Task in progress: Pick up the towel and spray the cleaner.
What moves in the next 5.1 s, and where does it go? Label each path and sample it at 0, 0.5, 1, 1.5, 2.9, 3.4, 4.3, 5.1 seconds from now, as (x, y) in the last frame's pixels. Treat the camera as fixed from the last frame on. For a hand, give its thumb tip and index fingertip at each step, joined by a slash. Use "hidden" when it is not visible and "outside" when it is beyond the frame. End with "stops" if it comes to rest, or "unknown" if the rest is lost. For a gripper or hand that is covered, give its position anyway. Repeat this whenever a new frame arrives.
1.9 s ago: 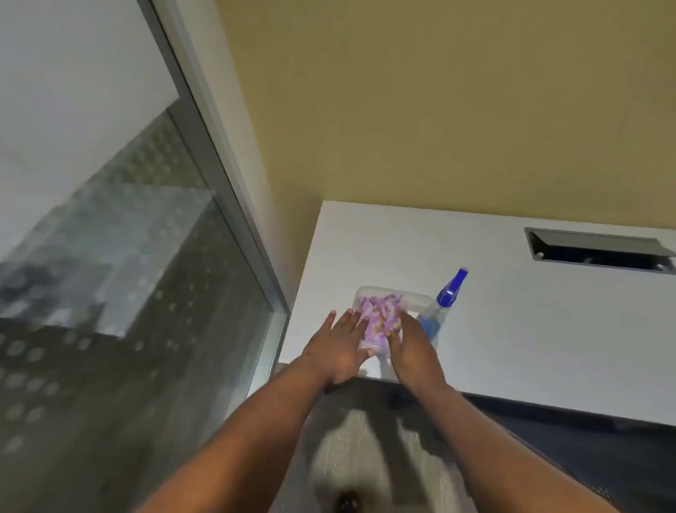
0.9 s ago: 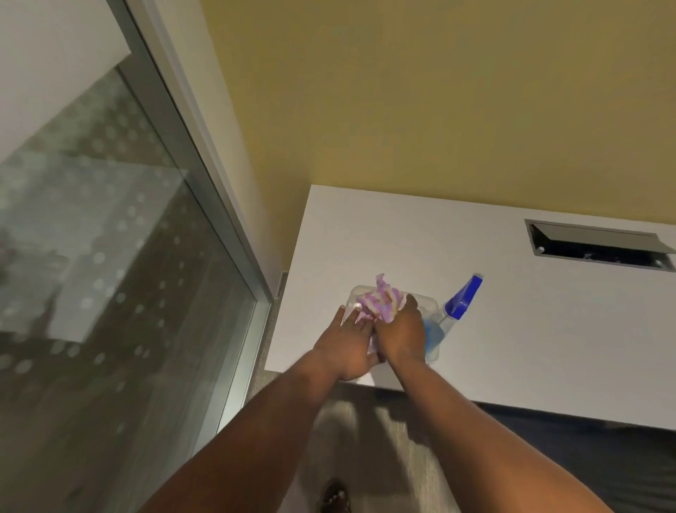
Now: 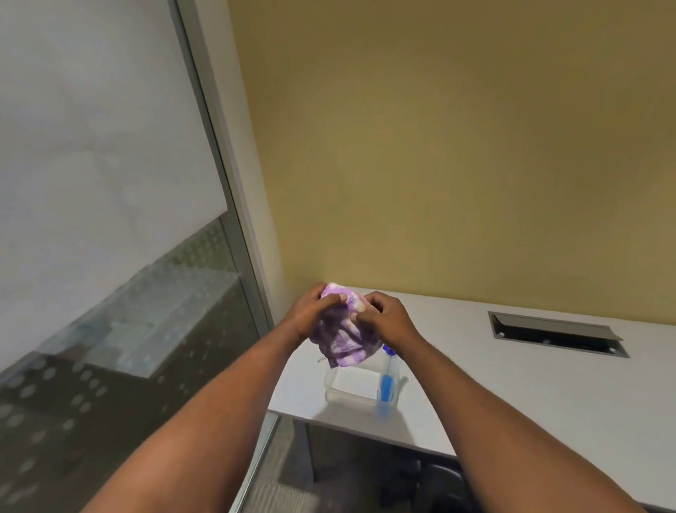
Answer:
purple and white checked towel: (345, 328) (346, 303) (348, 318) (347, 299) (366, 182) (354, 183) (346, 275) (350, 271)
spray bottle with blue nozzle: (388, 376) (388, 376) (387, 366) (384, 343) (415, 287) (405, 313) (374, 337) (380, 366)
left hand: (343, 301)/(340, 304) (338, 282)/(337, 282) (340, 299)/(338, 302) (334, 280)/(336, 281) (340, 157)/(345, 157) (327, 160)/(332, 159) (331, 260)/(333, 257) (333, 256)/(336, 253)
right hand: (356, 319)/(358, 315) (388, 303)/(397, 296) (369, 354)/(406, 330) (380, 313)/(383, 314) (395, 224)/(408, 243) (383, 245)/(398, 266) (365, 316)/(384, 314) (365, 334)/(399, 309)

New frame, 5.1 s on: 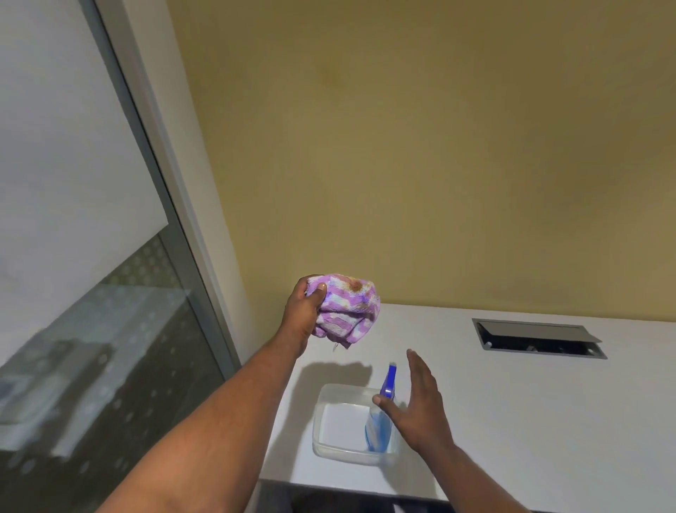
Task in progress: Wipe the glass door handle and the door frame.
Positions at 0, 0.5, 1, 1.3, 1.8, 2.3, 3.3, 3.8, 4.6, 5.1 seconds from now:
purple and white checked towel: (345, 308) (332, 336) outside hidden hidden hidden hidden hidden hidden hidden
left hand: (323, 288)/(325, 285) (298, 311)/(303, 306) outside unknown
right hand: (374, 394)/(408, 351) (348, 334)/(384, 300) outside unknown

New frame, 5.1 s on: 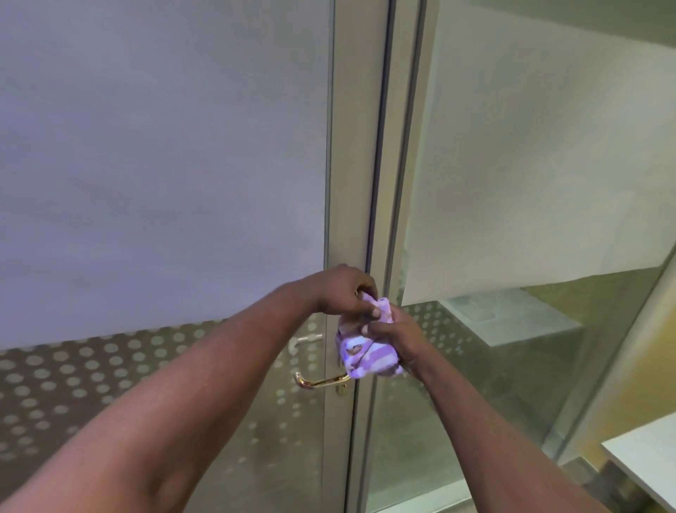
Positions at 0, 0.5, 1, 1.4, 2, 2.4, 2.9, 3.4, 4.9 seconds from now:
purple and white checked towel: (369, 344) (378, 323) (367, 310) (351, 313) (345, 316) (330, 339) (348, 314) (349, 323) (347, 380)
left hand: (379, 312)/(373, 301) (358, 270)/(362, 255) (346, 255)/(346, 217) stops
right hand: (366, 333)/(365, 319) (373, 320)/(378, 296) (364, 322)/(372, 301) (355, 327)/(355, 302) (346, 322)/(347, 306) (334, 355)/(326, 334) (349, 322)/(351, 304) (354, 328)/(352, 312) (350, 374)/(343, 365)

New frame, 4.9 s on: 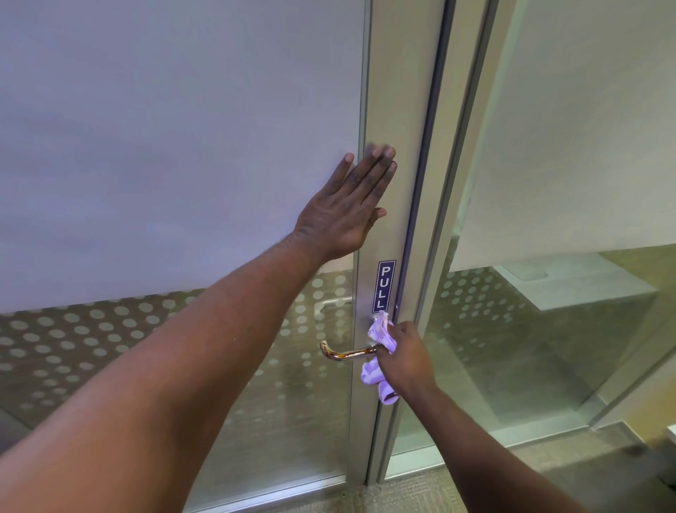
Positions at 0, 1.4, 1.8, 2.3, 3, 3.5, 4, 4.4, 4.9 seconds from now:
purple and white checked towel: (379, 354) (354, 364) (407, 363) (416, 348) (420, 339) (370, 335) (374, 326) (389, 350) (343, 369)
left hand: (383, 203)/(388, 157) (382, 206)/(386, 159) (385, 208)/(393, 164) (414, 321)/(417, 293) (377, 238)/(402, 215) (380, 228)/(413, 200) (378, 225)/(407, 197) (380, 226)/(407, 195) (388, 225)/(410, 192)
right hand: (383, 348)/(375, 337) (359, 388)/(345, 381) (412, 348)/(413, 334) (406, 318)/(398, 307) (424, 345)/(420, 334) (385, 357)/(370, 330) (386, 347)/(377, 314) (392, 356)/(390, 343) (338, 373)/(326, 360)

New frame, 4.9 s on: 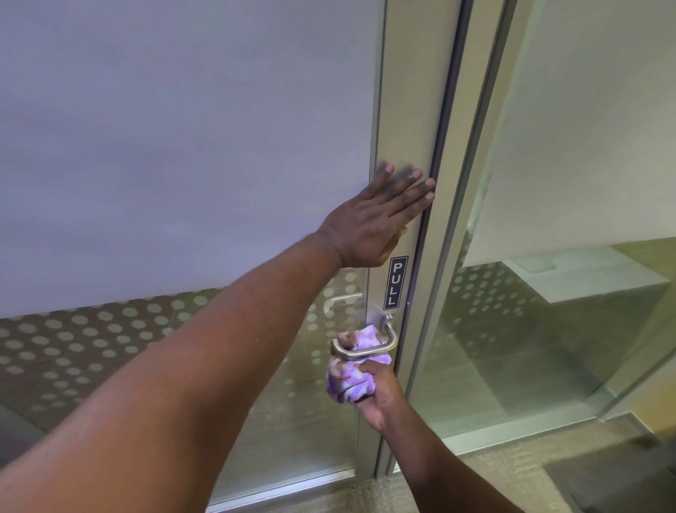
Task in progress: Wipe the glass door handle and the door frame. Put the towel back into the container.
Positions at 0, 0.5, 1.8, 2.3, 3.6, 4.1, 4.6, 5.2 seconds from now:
purple and white checked towel: (356, 367) (354, 376) (575, 275) outside outside outside outside outside
left hand: (402, 221)/(425, 186) (403, 222)/(426, 186) (566, 288)/(560, 283) outside/(675, 283) outside outside outside outside
right hand: (351, 371)/(338, 359) (347, 361)/(332, 354) (570, 286)/(547, 263) outside outside outside outside outside

